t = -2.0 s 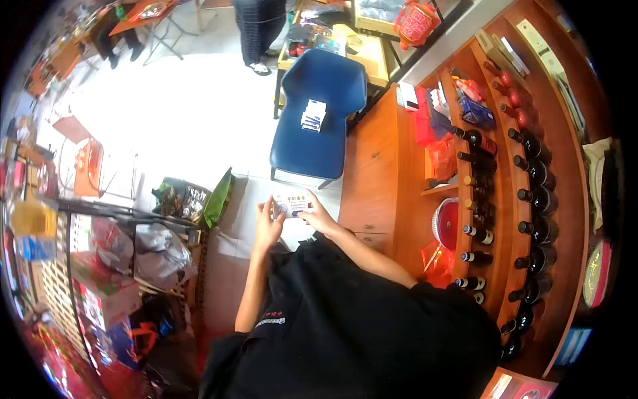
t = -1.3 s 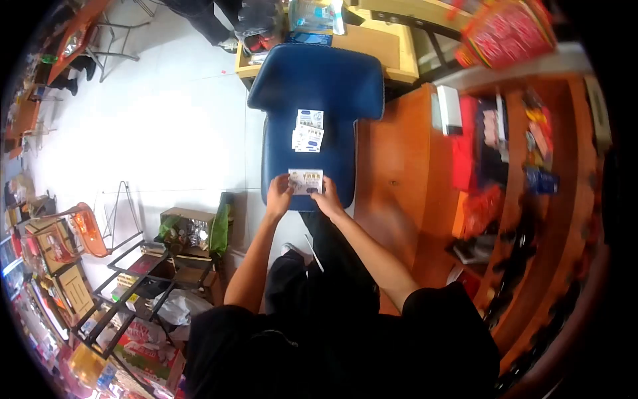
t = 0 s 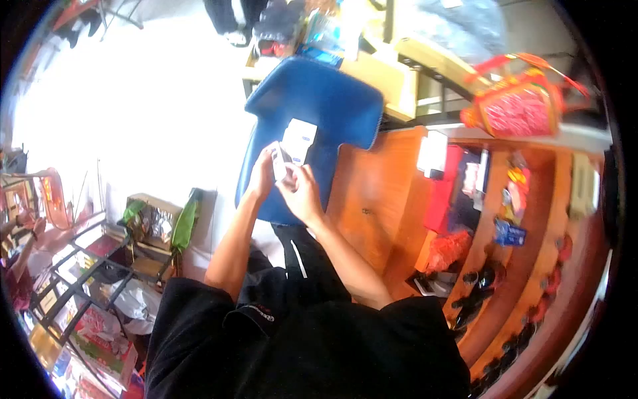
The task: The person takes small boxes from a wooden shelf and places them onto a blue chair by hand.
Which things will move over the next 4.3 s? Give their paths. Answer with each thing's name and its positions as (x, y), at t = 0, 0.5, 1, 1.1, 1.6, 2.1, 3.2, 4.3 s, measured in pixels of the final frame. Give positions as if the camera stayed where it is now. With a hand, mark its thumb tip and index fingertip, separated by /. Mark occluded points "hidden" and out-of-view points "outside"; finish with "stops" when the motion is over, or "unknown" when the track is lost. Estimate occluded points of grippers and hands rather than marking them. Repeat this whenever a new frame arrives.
small white and blue soap box: (279, 164) (321, 389) outside outside outside outside outside outside
left hand: (269, 151)/(280, 144) outside/(346, 361) outside outside outside outside outside outside
right hand: (280, 185)/(289, 167) (322, 386)/(360, 385) outside outside outside outside outside outside

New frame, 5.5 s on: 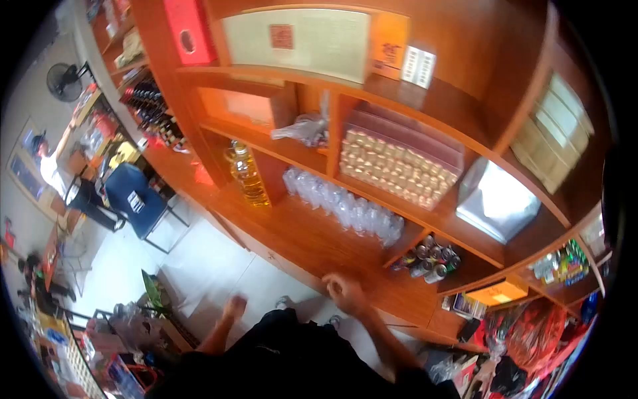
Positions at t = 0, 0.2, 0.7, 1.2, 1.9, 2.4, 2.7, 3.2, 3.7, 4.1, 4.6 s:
small white and blue soap box: (138, 205) (138, 205) (138, 205) (138, 205) (138, 205) (138, 205) (138, 205) (138, 205) (138, 205) (136, 207) (118, 225)
left hand: (245, 301)/(245, 302) (235, 354)/(238, 358) (191, 296)/(194, 298) (207, 363)/(211, 365) (122, 249)/(122, 252) (144, 292)/(144, 298) (128, 264)/(130, 267) (127, 231)/(131, 233) (131, 211)/(133, 214) (132, 208)/(133, 213) (112, 229)/(120, 228)
right hand: (331, 289)/(328, 283) (309, 311)/(307, 308) (218, 268)/(218, 266) (250, 269)/(252, 272) (154, 226)/(155, 227) (193, 226)/(196, 229) (156, 208)/(158, 209) (144, 201)/(144, 203) (138, 200)/(141, 199) (133, 204)/(136, 202) (113, 218)/(113, 216)

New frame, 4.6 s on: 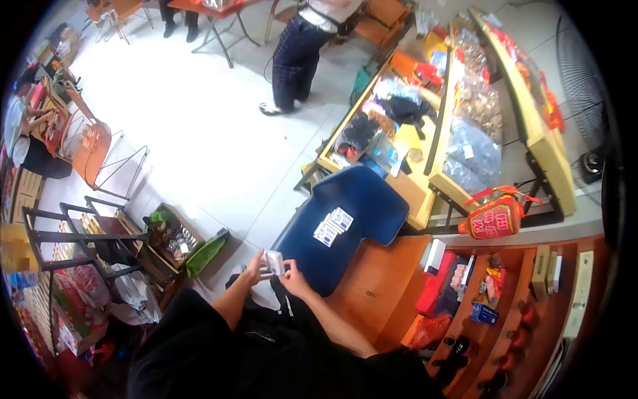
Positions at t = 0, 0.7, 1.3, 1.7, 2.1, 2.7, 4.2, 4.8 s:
small white and blue soap box: (273, 262) (254, 304) outside outside hidden hidden hidden hidden
left hand: (262, 250)/(270, 261) (253, 296)/(267, 305) outside outside unknown
right hand: (280, 277)/(285, 265) (242, 315)/(256, 311) outside outside unknown

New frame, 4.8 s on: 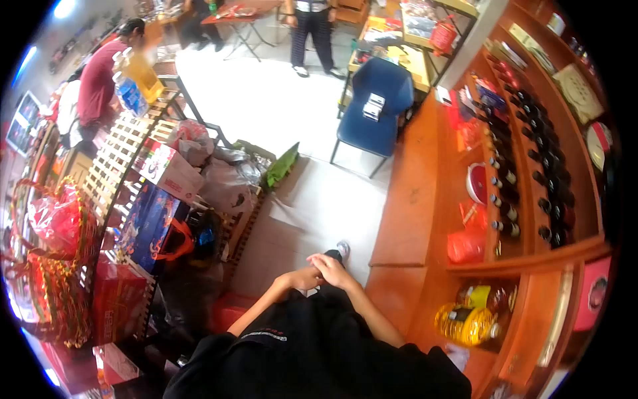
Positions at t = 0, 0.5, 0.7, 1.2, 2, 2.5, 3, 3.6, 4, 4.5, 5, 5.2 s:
small white and blue soap box: (372, 112) (372, 112) (372, 112) (372, 112) (372, 112) (372, 112) (371, 110) (366, 106) (373, 90) (445, 75) (513, 141) (525, 191)
left hand: (323, 281)/(326, 278) (389, 212)/(385, 219) (403, 201)/(400, 209) (380, 143)/(383, 142) (393, 2)/(399, 0) (370, 89)/(368, 91) (368, 112)/(363, 113) (365, 106)/(364, 109) (370, 90)/(363, 91) (436, 75)/(431, 64) (500, 163)/(507, 140) (502, 214)/(514, 191)
right hand: (317, 260)/(313, 259) (381, 205)/(378, 213) (397, 190)/(394, 199) (390, 154)/(390, 157) (396, 130)/(396, 132) (383, 118)/(384, 120) (374, 116)/(375, 117) (369, 109)/(367, 112) (376, 92)/(374, 96) (443, 87)/(451, 85) (500, 163)/(516, 163) (500, 209)/(519, 213)

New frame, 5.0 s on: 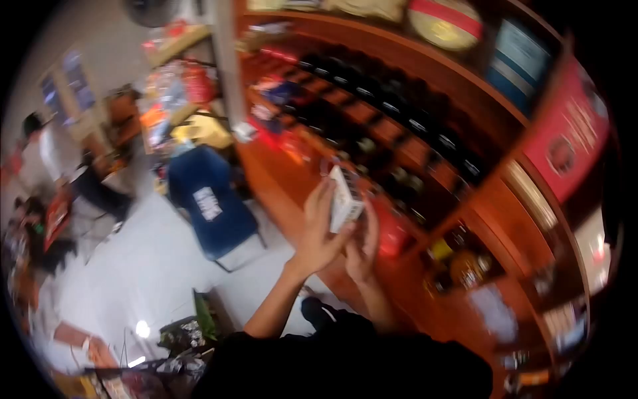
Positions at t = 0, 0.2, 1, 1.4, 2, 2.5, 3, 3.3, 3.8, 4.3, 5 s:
small white and blue soap box: (344, 199) (409, 245) hidden hidden hidden hidden hidden hidden hidden hidden hidden
left hand: (349, 223)/(333, 186) (400, 271)/(392, 231) unknown
right hand: (350, 230)/(368, 197) (394, 273)/(418, 245) unknown

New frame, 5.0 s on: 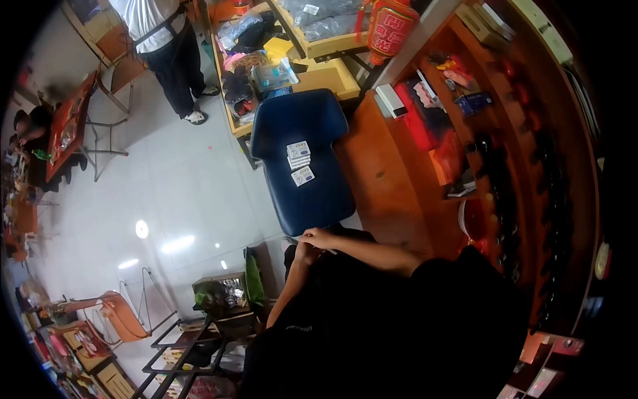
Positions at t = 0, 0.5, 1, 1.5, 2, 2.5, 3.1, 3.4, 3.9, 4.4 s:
small white and blue soap box: (298, 151) (298, 151) (298, 151) (274, 150) (197, 224) (244, 258) (352, 297) (376, 296) (324, 341) (390, 361)
left hand: (310, 236)/(318, 233) (284, 183)/(287, 185) (294, 155)/(291, 154) (276, 160)/(268, 154) (208, 232)/(201, 222) (251, 267)/(223, 260) (346, 296)/(357, 284) (373, 303)/(367, 294) (333, 345)/(327, 331) (390, 368)/(394, 361)
right hand: (301, 239)/(302, 239) (321, 185)/(319, 182) (301, 152)/(305, 150) (279, 146)/(277, 148) (221, 208)/(214, 199) (263, 265)/(263, 255) (365, 305)/(362, 293) (380, 309)/(374, 298) (327, 358)/(333, 340) (381, 372)/(399, 364)

